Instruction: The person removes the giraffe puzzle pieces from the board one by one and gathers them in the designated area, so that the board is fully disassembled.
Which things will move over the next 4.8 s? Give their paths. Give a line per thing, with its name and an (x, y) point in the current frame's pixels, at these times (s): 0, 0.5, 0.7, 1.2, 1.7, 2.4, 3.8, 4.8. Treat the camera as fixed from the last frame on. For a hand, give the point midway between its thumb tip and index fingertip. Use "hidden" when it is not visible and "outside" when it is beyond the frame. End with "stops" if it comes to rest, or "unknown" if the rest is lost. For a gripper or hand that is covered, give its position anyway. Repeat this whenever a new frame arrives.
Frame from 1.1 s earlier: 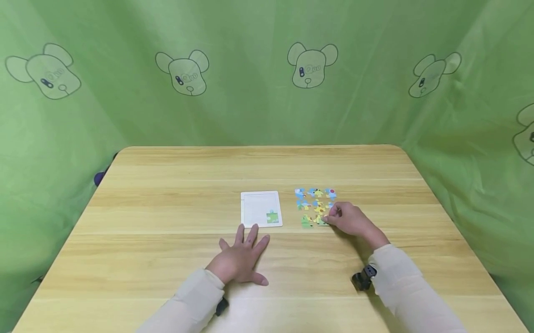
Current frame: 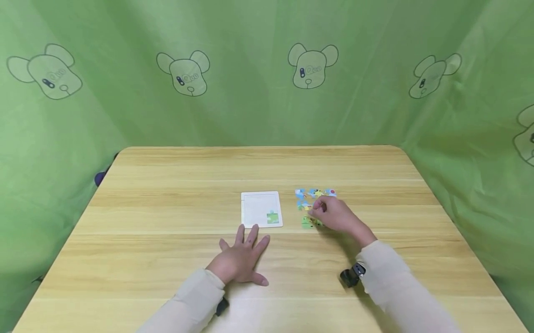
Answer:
green corner puzzle piece: (273, 218) (273, 218) (273, 218) (273, 218) (272, 217) (271, 216) (319, 212) (339, 222)
right hand: (324, 211) (303, 209) (297, 210) (287, 215) (284, 216) (283, 213) (330, 201) (351, 214)

